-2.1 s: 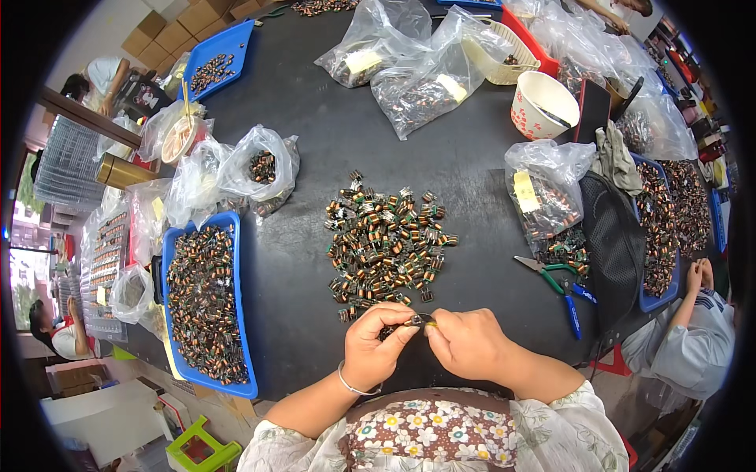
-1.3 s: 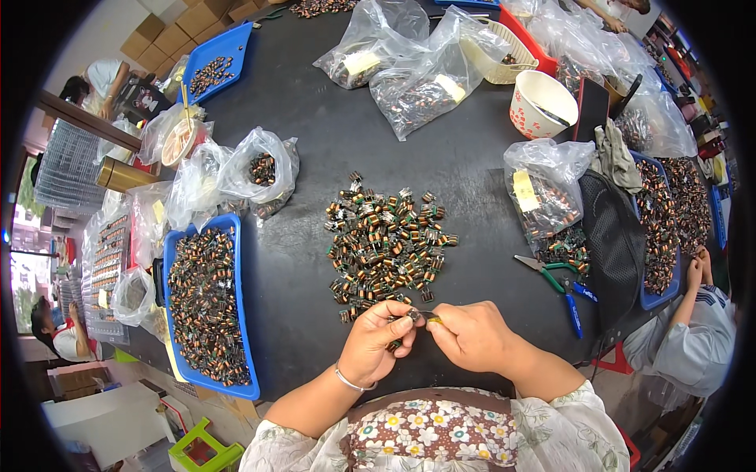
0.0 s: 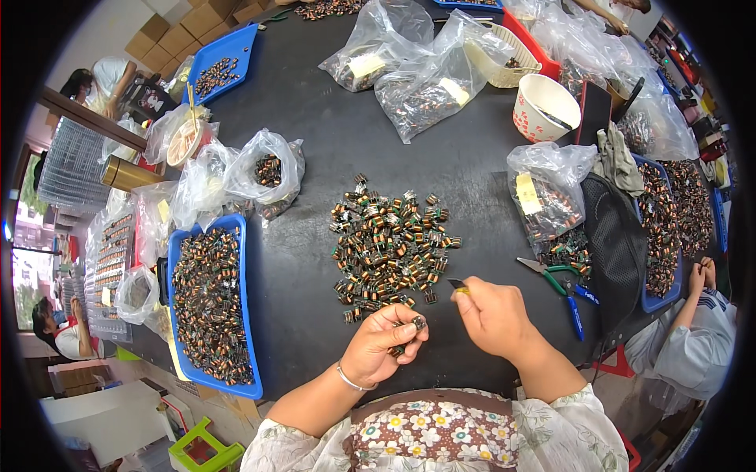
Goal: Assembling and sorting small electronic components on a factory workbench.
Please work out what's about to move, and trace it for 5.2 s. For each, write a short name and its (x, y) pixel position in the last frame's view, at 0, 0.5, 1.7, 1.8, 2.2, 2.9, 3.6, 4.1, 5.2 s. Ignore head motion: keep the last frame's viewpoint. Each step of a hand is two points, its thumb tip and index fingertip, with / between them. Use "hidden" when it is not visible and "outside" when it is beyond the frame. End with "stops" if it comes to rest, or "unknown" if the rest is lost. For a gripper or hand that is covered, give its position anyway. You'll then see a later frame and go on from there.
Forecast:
yellow utility knife: (461, 288) (435, 319) (444, 297) (443, 294) (454, 291) (439, 285) (494, 251) (520, 257) (452, 335)
left hand: (409, 326)/(415, 324) (412, 324)/(416, 320) (250, 284)/(246, 269) (200, 285)/(193, 272) (197, 302)/(181, 282) (381, 301)/(378, 277) (419, 358)/(428, 319) (456, 367)/(453, 313) (423, 347)/(430, 331)
right hand: (461, 295)/(466, 297) (439, 326)/(442, 325) (440, 307)/(445, 303) (440, 304)/(445, 300) (444, 301)/(450, 298) (432, 299)/(444, 276) (487, 255)/(483, 243) (509, 263)/(501, 252) (438, 341)/(436, 326)

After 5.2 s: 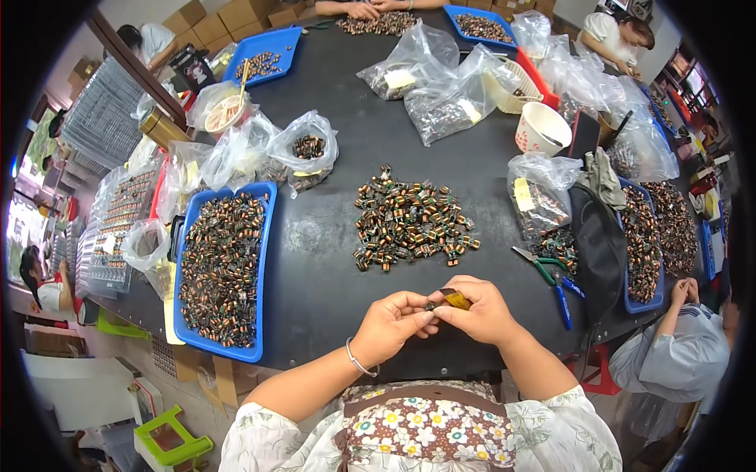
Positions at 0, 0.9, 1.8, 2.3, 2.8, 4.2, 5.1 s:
yellow utility knife: (455, 300) (439, 300) (438, 299) (447, 283) (440, 286) (444, 291) (429, 299)
small bunch of copper coil components: (430, 308) (422, 308) (425, 307) (417, 297) stops
left hand: (428, 313)/(434, 301) (420, 313)/(425, 306) (416, 306)/(429, 298) (412, 300)/(421, 292) (414, 306)/(420, 299) (417, 308)/(419, 294) (414, 309)/(414, 296)
right hand: (442, 305)/(441, 292) (443, 302)/(439, 296) (440, 303)/(438, 296) (447, 287)/(447, 280) (440, 295)/(441, 290) (435, 300)/(433, 290) (432, 305)/(438, 302)

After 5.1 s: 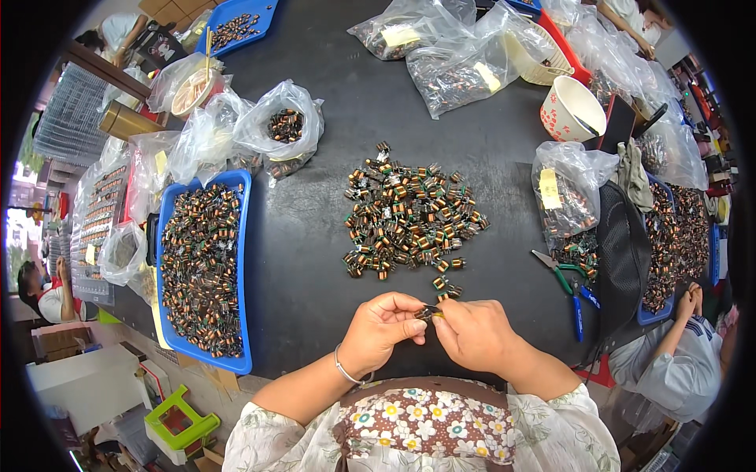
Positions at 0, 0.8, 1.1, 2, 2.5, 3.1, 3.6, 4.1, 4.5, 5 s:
yellow utility knife: (437, 313) (444, 310) (439, 313) (443, 314) (439, 310) (438, 316) (457, 313) (445, 313) (440, 316) (438, 320)
left hand: (419, 323)/(419, 308) (419, 323)/(419, 309) (423, 325)/(421, 309) (420, 327)/(421, 311) (412, 312)/(424, 307) (416, 318)/(427, 311) (415, 310)/(435, 312) (417, 313)/(427, 314) stops
right hand: (440, 319)/(447, 316) (440, 319)/(450, 321) (438, 321)/(449, 322) (443, 325)/(448, 330) (444, 318)/(448, 317) (441, 323)/(441, 327) (437, 326)/(436, 305) (443, 321)/(454, 319) (444, 322)/(452, 323) (443, 326)/(451, 326)

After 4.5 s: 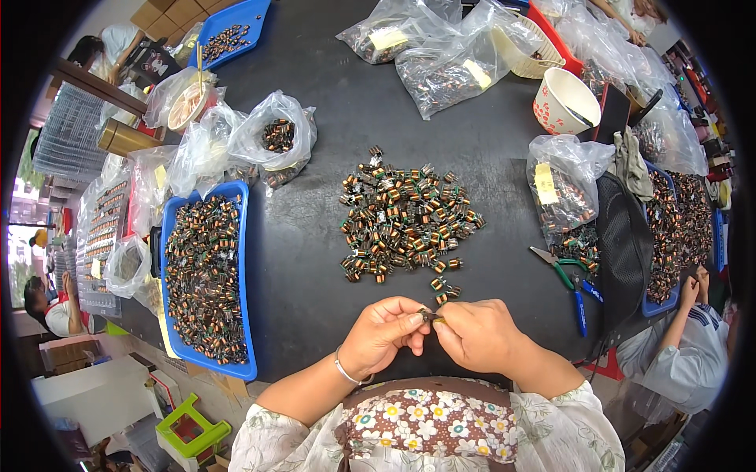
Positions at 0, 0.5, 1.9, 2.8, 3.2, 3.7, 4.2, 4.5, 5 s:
yellow utility knife: (437, 317) (436, 321) (452, 302) (464, 306) (462, 305) (460, 307) (465, 279) (464, 291) (453, 292)
small bunch of copper coil components: (425, 314) (425, 315) (424, 316) (413, 318) (419, 319) (420, 321) (419, 319) (413, 325) (411, 321)
copper coil component: hidden hidden (438, 282) (438, 282) (438, 282) (438, 282) (439, 282) (435, 289) (420, 285)
left hand: (414, 314)/(425, 314) (416, 317)/(424, 315) (417, 314)/(420, 308) (421, 323)/(422, 311) (422, 323)/(421, 314) (425, 326)/(425, 314) (419, 323)/(422, 321) (415, 319)/(420, 316) (424, 327)/(426, 318)
right hand: (442, 323)/(449, 324) (440, 327)/(448, 327) (448, 311)/(445, 299) (445, 323)/(446, 304) (440, 327)/(442, 310) (436, 330)/(443, 313) (458, 279)/(463, 270) (451, 293)/(458, 284) (437, 299)/(435, 284)

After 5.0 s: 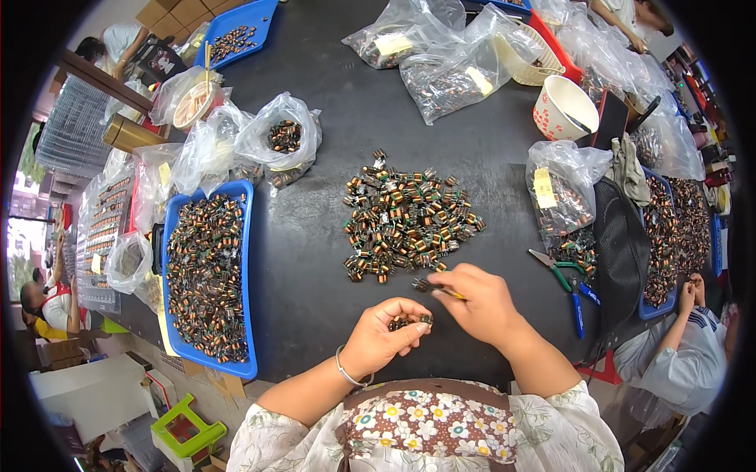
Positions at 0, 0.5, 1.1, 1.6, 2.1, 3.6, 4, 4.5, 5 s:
yellow utility knife: (454, 293) (455, 297) (457, 318) (447, 307) (438, 309) (450, 300) (484, 242) (475, 288) (462, 296)
small bunch of copper coil components: (412, 321) (409, 321) (410, 323) (407, 314) (405, 312) (411, 304) (412, 314) stops
left hand: (425, 326)/(428, 318) (421, 325)/(422, 317) (421, 325)/(424, 317) (414, 318)/(419, 302) (415, 320)/(415, 305) (421, 306)/(427, 295) (427, 315)/(429, 309) stops
right hand: (439, 299)/(437, 284) (449, 300)/(453, 285) (435, 329)/(433, 313) (444, 312)/(441, 309) (437, 318)/(441, 311) (439, 306)/(444, 303) (478, 249)/(478, 221) (456, 298)/(463, 284) (454, 302)/(454, 291)

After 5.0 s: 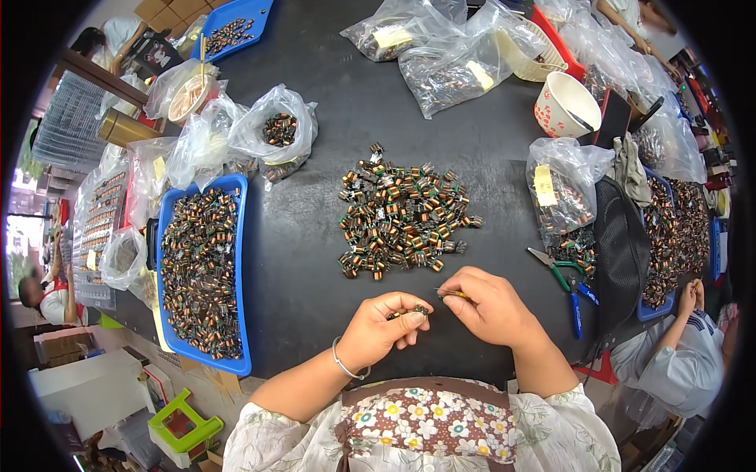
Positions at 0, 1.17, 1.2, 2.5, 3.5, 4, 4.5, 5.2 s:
yellow utility knife: (458, 294) (453, 297) (453, 298) (462, 295) (449, 305) (437, 309) (433, 313) (441, 304)
small bunch of copper coil components: (410, 312) (319, 180) (300, 160) (413, 314) (413, 309) (410, 309) (408, 311) (404, 303)
left hand: (421, 314)/(427, 310) (313, 188)/(320, 175) (302, 177)/(307, 162) (425, 318)/(430, 306) (418, 312)/(426, 304) (422, 313)/(425, 300) (420, 312)/(421, 302) (419, 306)/(420, 293)
right hand: (450, 300)/(450, 289) (445, 314)/(450, 291) (446, 313)/(451, 291) (451, 298)/(452, 285) (448, 312)/(446, 306) (440, 316)/(449, 312) (436, 324)/(447, 321) (438, 313)/(446, 314)

